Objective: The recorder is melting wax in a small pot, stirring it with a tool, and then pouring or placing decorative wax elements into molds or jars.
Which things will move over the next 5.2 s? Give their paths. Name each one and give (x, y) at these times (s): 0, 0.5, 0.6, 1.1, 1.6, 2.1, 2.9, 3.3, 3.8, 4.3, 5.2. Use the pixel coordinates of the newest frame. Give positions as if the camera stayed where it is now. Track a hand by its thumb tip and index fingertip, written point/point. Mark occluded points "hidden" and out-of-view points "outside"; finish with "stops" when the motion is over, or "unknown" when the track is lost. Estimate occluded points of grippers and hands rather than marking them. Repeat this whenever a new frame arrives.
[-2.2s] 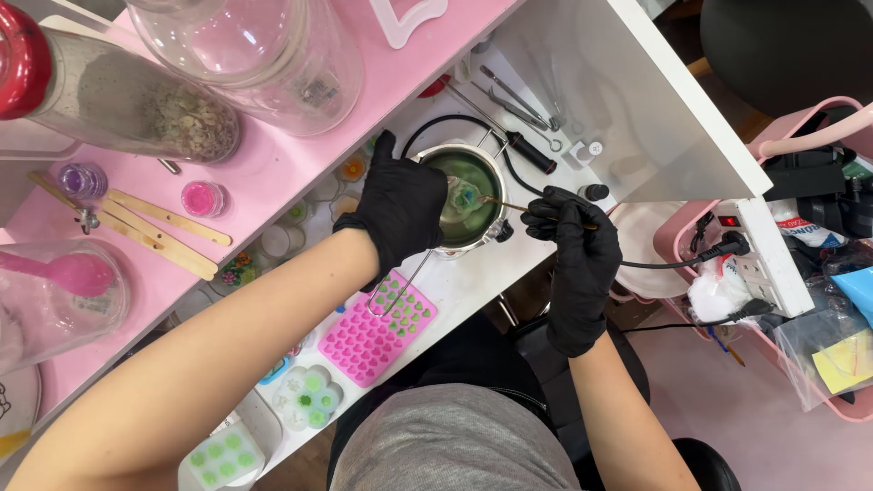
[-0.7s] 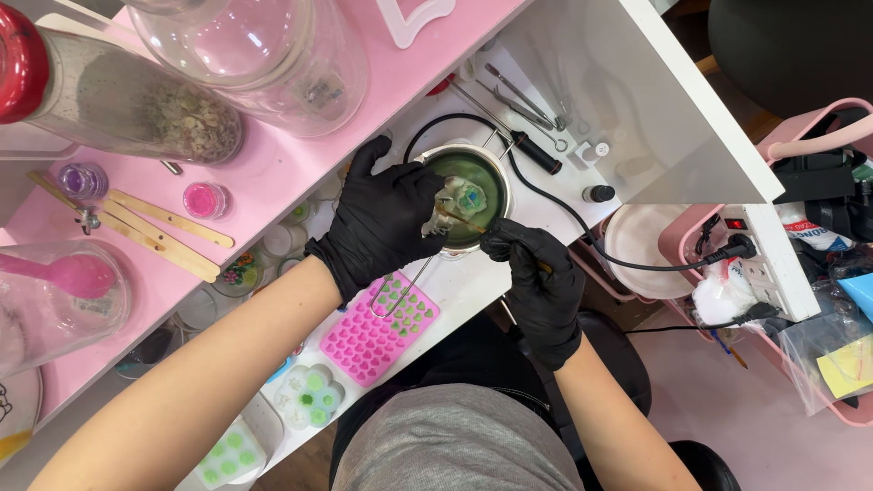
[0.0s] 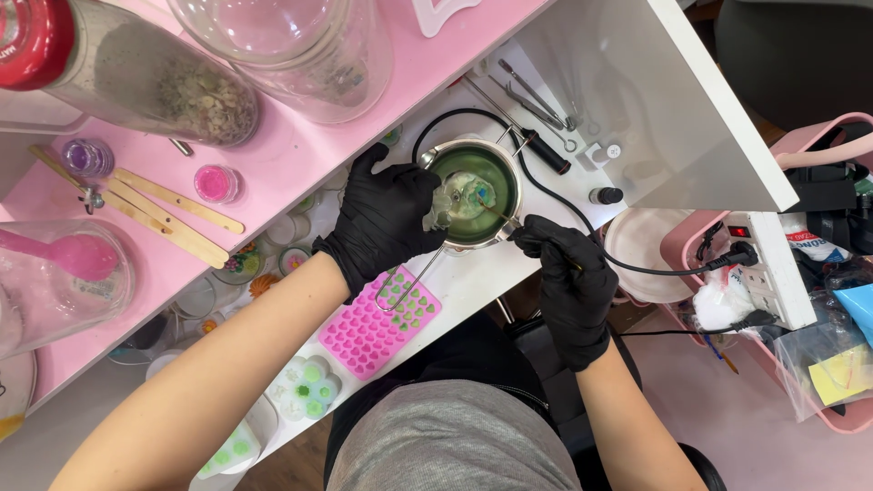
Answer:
small flower-shaped glass cup: (441, 206) (443, 209) (445, 209) (311, 392) outside outside outside outside outside outside outside
long gold spoon: (513, 222) (488, 229) (494, 237) (559, 356) outside outside outside outside outside outside outside
left hand: (439, 234)/(433, 181) (444, 239)/(436, 185) (449, 241)/(441, 185) (335, 407)/(294, 372) outside outside outside outside outside outside outside
right hand: (540, 242)/(536, 223) (518, 252)/(510, 230) (525, 265)/(510, 242) (606, 373)/(596, 346) outside outside outside outside outside outside outside

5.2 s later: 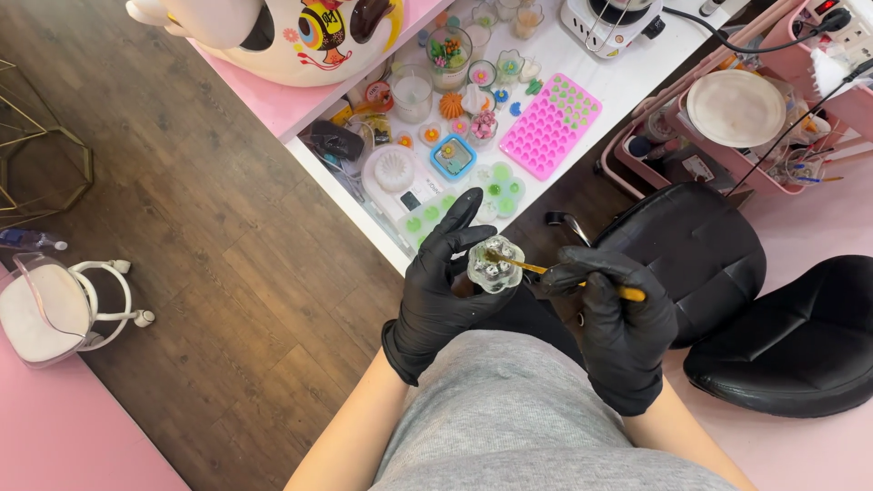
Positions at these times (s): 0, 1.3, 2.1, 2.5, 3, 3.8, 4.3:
small flower-shaped glass cup: (495, 265) (492, 270) (495, 277) (494, 278) (488, 283) stops
long gold spoon: (562, 276) (560, 266) (566, 274) (567, 274) (562, 283) (557, 304) (556, 304)
left hand: (514, 286)/(490, 229) (509, 297)/(488, 243) (509, 299)/(491, 248) (510, 297)/(491, 250) (503, 305)/(477, 255) (508, 298)/(471, 256) (502, 294)/(470, 256)
right hand: (588, 281)/(576, 256) (609, 248)/(592, 235) (620, 257)/(601, 242) (628, 256)/(604, 242) (615, 265)/(596, 250) (590, 310)/(581, 288) (591, 313)/(578, 289)

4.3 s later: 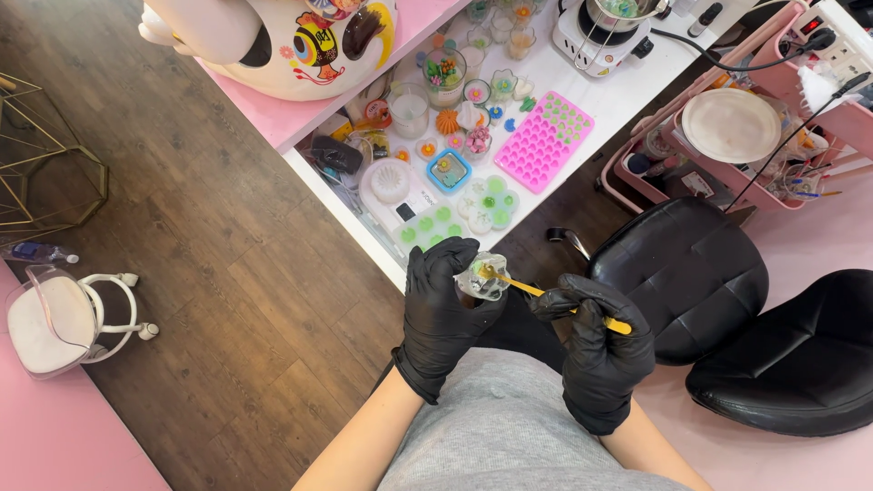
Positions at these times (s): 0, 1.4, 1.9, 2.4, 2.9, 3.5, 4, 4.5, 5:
small flower-shaped glass cup: (484, 277) (475, 278) (475, 284) (486, 275) (504, 244) (521, 221) (536, 201) (542, 192) (538, 188)
long gold spoon: (552, 299) (539, 316) (558, 311) (556, 304) (586, 258) (599, 231) (617, 208) (601, 194) (625, 170)
left hand: (500, 291)/(469, 252) (504, 288)/(462, 257) (508, 295)/(467, 266) (515, 285)/(474, 256) (530, 259)/(500, 227) (545, 240)/(519, 202) (559, 224)/(539, 176) (568, 212)/(539, 171) (551, 212)/(548, 150)
right hand: (586, 307)/(573, 284) (556, 321)/(551, 304) (590, 320)/(583, 298) (576, 314)/(569, 288) (629, 261)/(614, 242) (629, 238)/(622, 220) (638, 212)/(632, 199) (603, 213)/(595, 200) (656, 176)/(642, 164)

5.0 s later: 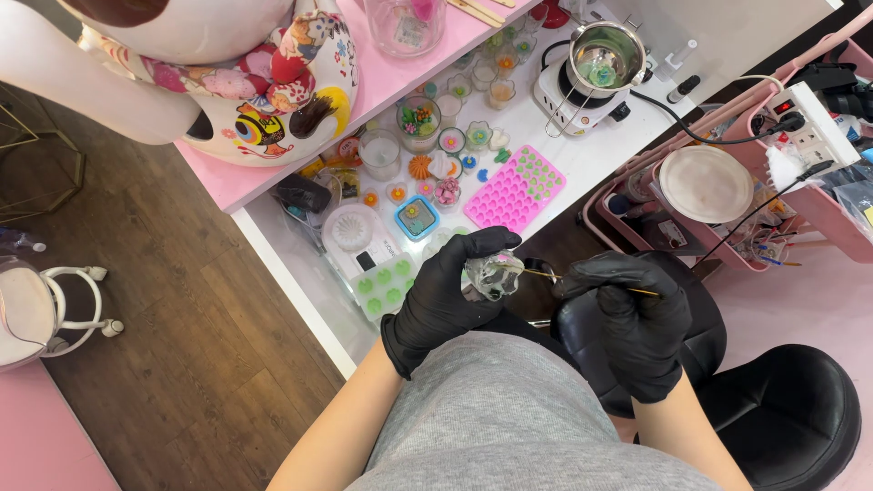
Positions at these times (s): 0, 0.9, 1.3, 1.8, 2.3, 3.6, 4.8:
small flower-shaped glass cup: (492, 276) (396, 291) (444, 228) (520, 167) stops
long gold spoon: (573, 278) (571, 260) (660, 161) (637, 65) (597, 91) (607, 85) (591, 97)
left hand: (504, 299)/(504, 240) (415, 311)/(390, 253) (457, 257)/(444, 200) (534, 189)/(514, 143) stops
right hand: (601, 291)/(590, 274) (642, 290)/(628, 272) (705, 177)/(694, 160) (635, 73)/(639, 55) (606, 96)/(598, 93) (614, 94)/(612, 84) (611, 102)/(599, 97)

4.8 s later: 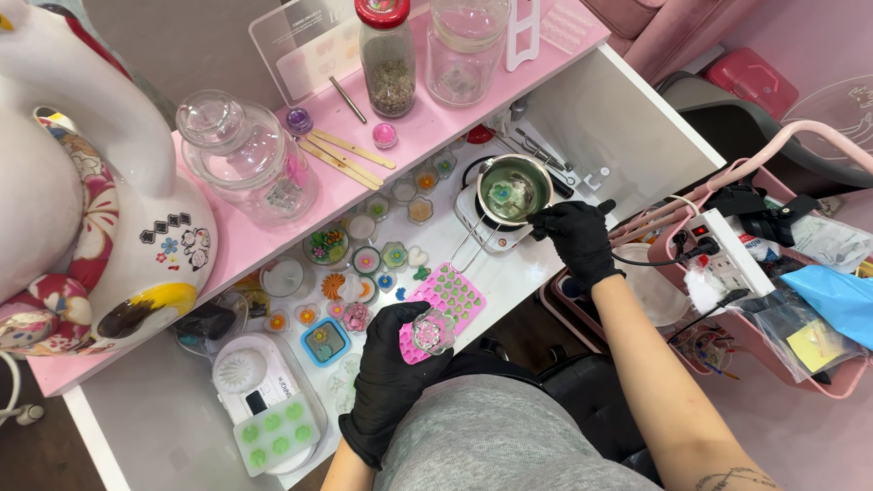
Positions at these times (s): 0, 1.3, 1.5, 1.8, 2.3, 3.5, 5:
small flower-shaped glass cup: (432, 331) (431, 331) (433, 331) (436, 333) (442, 333) (449, 338) (477, 312)
long gold spoon: (527, 218) (523, 210) (521, 211) (522, 209) (530, 209) (524, 219) (521, 193)
left hand: (448, 353)/(423, 309) (449, 356)/(424, 312) (450, 356)/(425, 312) (451, 357)/(427, 312) (455, 357)/(429, 315) (458, 363)/(433, 320) (477, 345)/(459, 306)
right hand: (546, 224)/(534, 218) (536, 216)/(534, 208) (535, 218)/(534, 206) (531, 213)/(529, 204) (543, 218)/(544, 204) (563, 224)/(551, 219) (593, 231)/(581, 226)

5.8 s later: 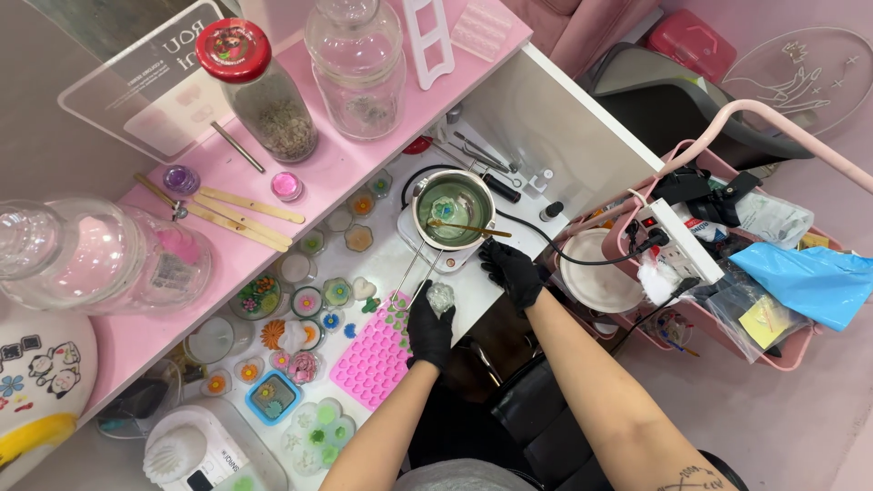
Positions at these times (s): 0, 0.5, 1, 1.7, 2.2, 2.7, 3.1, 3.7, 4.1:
metal tweezers: (479, 155) (479, 155) (464, 170) (485, 168) (474, 219) (462, 213) (459, 221) (461, 221) (457, 211)
left hand: (453, 310)/(428, 279) (437, 368)/(415, 332) (381, 420)/(380, 398) (368, 425)/(365, 401) (354, 441)/(352, 417) (352, 425)/(351, 399) (353, 427)/(352, 402) (349, 430)/(348, 404) (347, 418)/(346, 394)
right hand: (494, 248)/(485, 243) (530, 215)/(522, 227) (476, 181)/(475, 175) (499, 181)/(494, 159) (480, 229)/(483, 222) (474, 231)/(470, 224) (472, 233)/(465, 228) (469, 232)/(477, 231) (457, 227)/(466, 221)

